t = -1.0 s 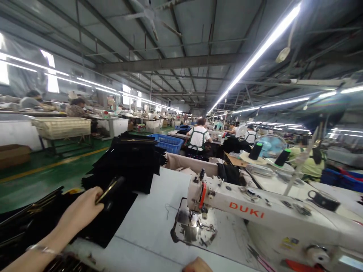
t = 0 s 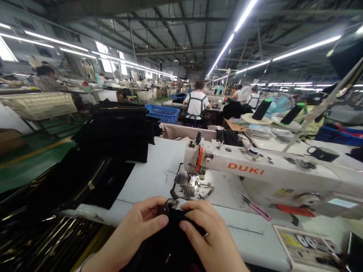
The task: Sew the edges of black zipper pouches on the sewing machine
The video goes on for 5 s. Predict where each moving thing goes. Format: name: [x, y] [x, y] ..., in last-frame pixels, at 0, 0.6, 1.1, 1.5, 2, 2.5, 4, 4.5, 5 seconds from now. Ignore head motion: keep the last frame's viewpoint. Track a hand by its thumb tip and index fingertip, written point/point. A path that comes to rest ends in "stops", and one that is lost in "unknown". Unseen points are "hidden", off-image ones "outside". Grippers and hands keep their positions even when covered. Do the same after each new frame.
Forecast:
black zipper pouch: [169, 246] [168, 244] [143, 237] [162, 187] [166, 184] [167, 184] [167, 186] [167, 185] [168, 184]
left hand: [169, 217]/[172, 205] [167, 217]/[166, 211] [169, 208]/[170, 208] [183, 177]/[183, 174] [182, 188]/[188, 184] [185, 187]/[191, 186] [183, 190]/[191, 189] [184, 188]/[193, 185] [184, 188]/[191, 184]
right hand: [186, 221]/[182, 224] [188, 224]/[191, 230] [177, 238]/[163, 236] [183, 195]/[179, 194] [189, 194]/[184, 191] [192, 193]/[186, 191] unknown

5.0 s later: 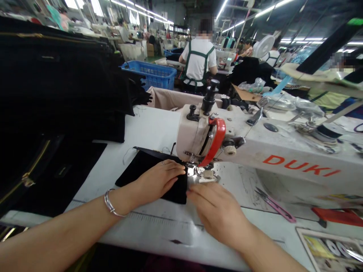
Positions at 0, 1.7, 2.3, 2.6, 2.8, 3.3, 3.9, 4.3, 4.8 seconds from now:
black zipper pouch: [153, 175] [153, 173] [154, 174] [156, 173] [155, 172] [157, 164] [158, 161] [160, 151] [160, 147]
left hand: [178, 178]/[188, 173] [178, 176]/[188, 173] [174, 195]/[184, 188] [178, 198]/[187, 193] [178, 199]/[188, 196] [179, 189]/[187, 188] [178, 187]/[185, 187] [183, 171]/[186, 172] [183, 165]/[185, 166]
right hand: [205, 201]/[193, 196] [216, 166]/[215, 166] [198, 189]/[198, 189] [189, 207]/[185, 205] [188, 208]/[185, 208] [188, 202]/[185, 197] [192, 199]/[184, 189] [193, 196]/[186, 180] [192, 194]/[185, 180]

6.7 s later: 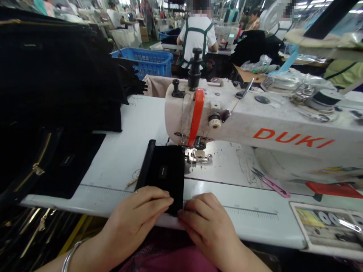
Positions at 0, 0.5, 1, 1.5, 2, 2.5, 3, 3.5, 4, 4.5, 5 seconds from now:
black zipper pouch: [162, 178] [161, 178] [161, 173] [163, 154] [166, 139] [165, 132] [152, 170] [150, 172] [153, 175] [154, 165] [157, 150]
left hand: [161, 206]/[174, 203] [169, 215]/[179, 215] [163, 207]/[175, 211] [172, 181]/[178, 183] [179, 163]/[182, 164] [180, 150]/[182, 152] [177, 162]/[181, 161] [178, 180]/[183, 169] [176, 195]/[184, 181] [178, 185]/[183, 175] [179, 167]/[183, 161]
right hand: [184, 219]/[178, 217] [187, 224]/[181, 226] [184, 219]/[174, 211] [186, 194]/[177, 187] [190, 174]/[183, 165] [191, 172]/[183, 164] [191, 171]/[185, 167] [193, 175]/[185, 173] [195, 184]/[184, 186] [194, 178]/[183, 170] [196, 172]/[186, 160]

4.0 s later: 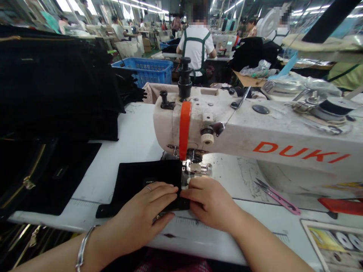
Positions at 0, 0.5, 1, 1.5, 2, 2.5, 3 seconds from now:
black zipper pouch: [147, 188] [149, 176] [153, 160] [153, 159] [153, 155] [153, 152] [152, 152]
left hand: [172, 212]/[181, 195] [175, 199]/[181, 187] [176, 179]/[181, 172] [176, 177]/[178, 177] [177, 171]/[179, 172] [178, 166]/[179, 167] [178, 165]/[179, 165]
right hand: [193, 199]/[181, 200] [192, 191]/[180, 182] [194, 184]/[183, 171] [191, 179]/[192, 184] [190, 180]/[183, 177] [191, 178]/[183, 172] [192, 178]/[184, 171]

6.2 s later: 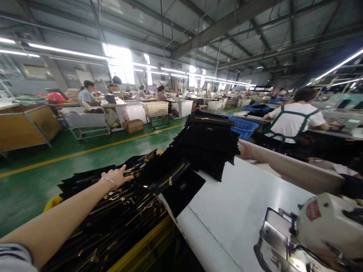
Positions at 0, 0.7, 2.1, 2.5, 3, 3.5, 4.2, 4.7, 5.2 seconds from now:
black zipper pouch: [178, 187] [176, 175] outside outside outside outside [239, 230] [248, 226] [250, 227]
left hand: [134, 173]/[128, 164] [174, 169]/[172, 168] outside outside outside outside [275, 253]/[284, 255] [287, 257]/[295, 260] [289, 259]/[297, 259]

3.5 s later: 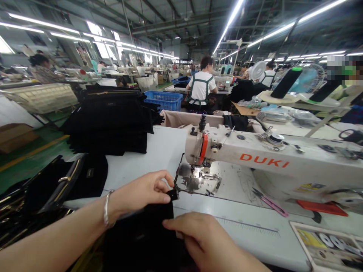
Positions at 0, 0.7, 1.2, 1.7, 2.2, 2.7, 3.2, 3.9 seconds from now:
black zipper pouch: [145, 233] [158, 185] [165, 178] stops
left hand: [172, 201]/[174, 190] [184, 180]/[189, 177] [189, 177]/[194, 175] [189, 178]/[194, 174] [189, 178]/[195, 175] [189, 182]/[195, 175] [184, 190]/[193, 184] [186, 191]/[195, 189]
right hand: [182, 232]/[163, 225] [188, 189]/[184, 188] [194, 185]/[189, 183] [194, 185]/[189, 183] [194, 185]/[189, 184] [197, 187]/[189, 185] [202, 181]/[204, 177] [193, 201]/[191, 199]

